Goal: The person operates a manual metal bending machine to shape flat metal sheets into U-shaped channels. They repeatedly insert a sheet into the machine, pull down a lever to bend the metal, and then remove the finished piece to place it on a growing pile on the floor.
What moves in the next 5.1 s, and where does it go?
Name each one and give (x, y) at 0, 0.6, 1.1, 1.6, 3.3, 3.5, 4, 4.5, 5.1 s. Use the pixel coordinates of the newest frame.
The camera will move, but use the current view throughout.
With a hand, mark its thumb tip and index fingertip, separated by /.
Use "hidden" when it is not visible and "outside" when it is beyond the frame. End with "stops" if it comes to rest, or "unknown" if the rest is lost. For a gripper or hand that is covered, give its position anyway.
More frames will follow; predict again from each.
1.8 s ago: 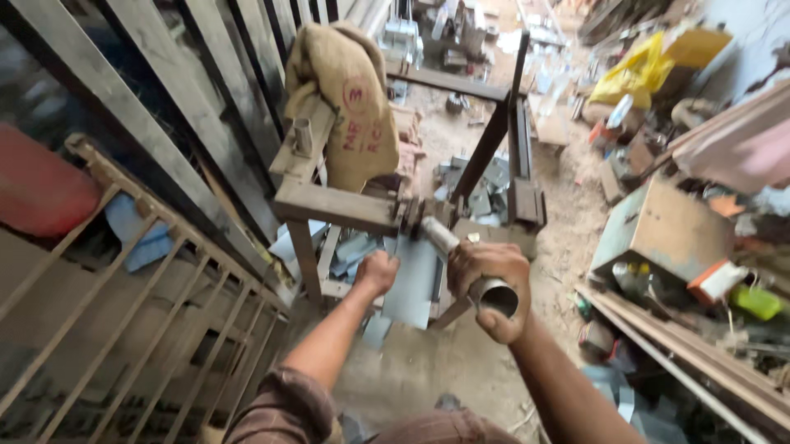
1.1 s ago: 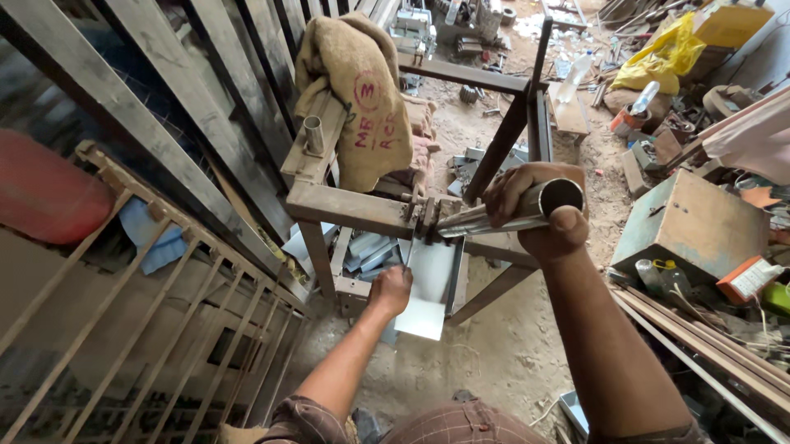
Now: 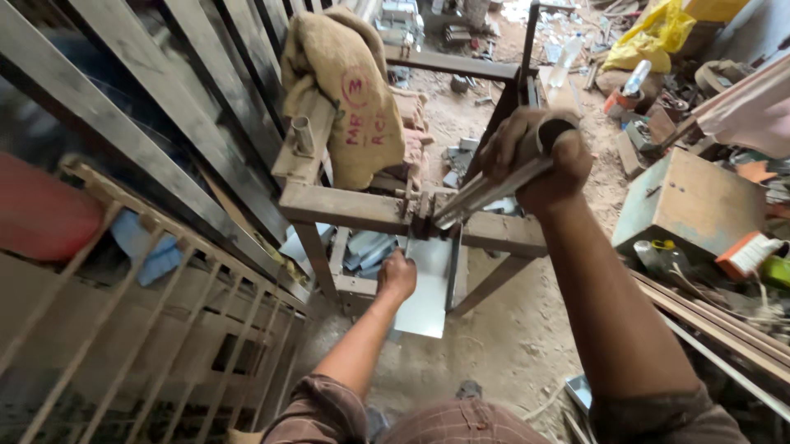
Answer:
steel pipe lever: (491, 185) (499, 206) (499, 181) (495, 150) (480, 90) (476, 93) (482, 101) (489, 112) (488, 94)
galvanized sheet metal channel: (426, 286) (431, 277) (430, 283) (426, 279) (387, 286) (382, 291) (381, 280) (400, 306) (430, 292)
left hand: (405, 256)/(401, 250) (412, 248)/(408, 247) (414, 249)/(407, 251) (412, 247)/(413, 239) (354, 310)/(377, 269) (340, 313)/(369, 268) (335, 289)/(387, 247) (380, 312)/(389, 293) (408, 295)/(401, 274)
right hand: (572, 146)/(518, 167) (599, 210)/(514, 200) (607, 140)/(524, 160) (599, 81)/(515, 115) outside/(500, 5) outside/(513, 6) unknown

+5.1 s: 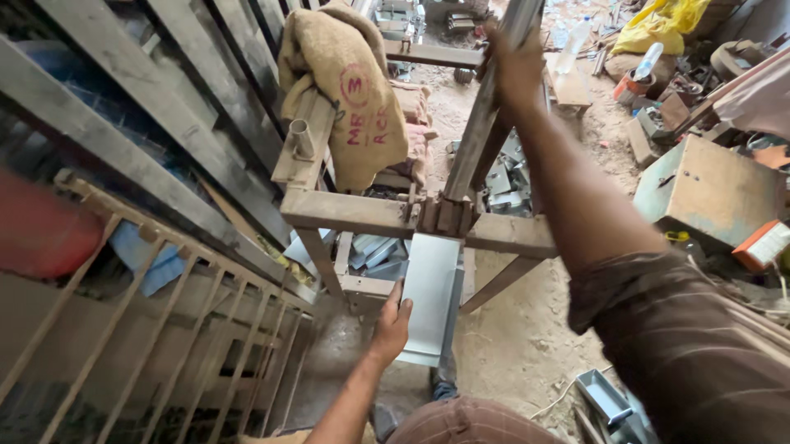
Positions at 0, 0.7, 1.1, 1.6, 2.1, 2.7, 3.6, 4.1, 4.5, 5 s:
steel pipe lever: (489, 96) (489, 86) (486, 89) (483, 90) (485, 90) (487, 92) (515, 90) (512, 99) (509, 101) (501, 103)
galvanized sheet metal channel: (431, 298) (447, 301) (442, 305) (442, 303) (440, 293) (439, 281) (433, 278) stops
left hand: (408, 302)/(401, 280) (424, 305)/(412, 277) (419, 302)/(411, 279) (419, 297)/(410, 272) (418, 279)/(411, 256) (417, 262)/(410, 251) (415, 259)/(406, 251) stops
right hand: (490, 27)/(503, 33) (471, 70)/(490, 64) (468, 73)/(487, 70) (463, 84)/(482, 79) (465, 84)/(484, 78) (466, 92)/(492, 80) (462, 139)/(485, 122) (524, 13)/(526, 33) (525, 13)/(528, 30) (518, 9)/(519, 29)

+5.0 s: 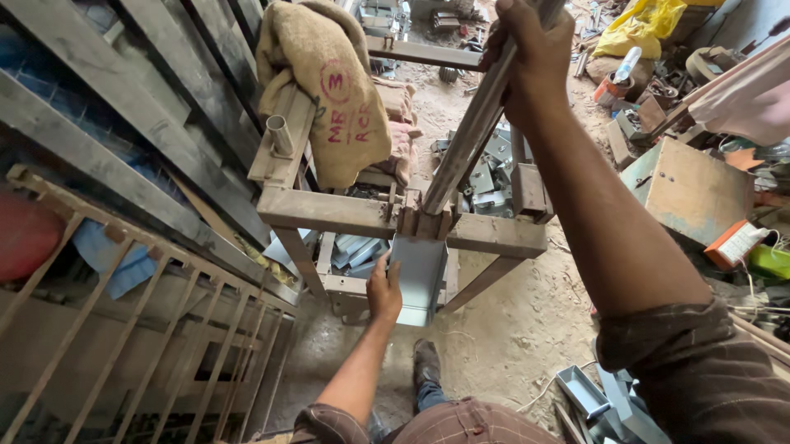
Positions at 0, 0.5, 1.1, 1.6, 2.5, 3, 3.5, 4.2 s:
galvanized sheet metal channel: (416, 280) (417, 279) (415, 279) (418, 279) (422, 266) stops
left hand: (397, 260)/(389, 250) (396, 260)/(389, 248) (394, 259)/(389, 248) (397, 259)/(391, 247) (436, 326)/(434, 299) (416, 325)/(423, 312) (418, 325)/(424, 311) (418, 336)/(423, 305)

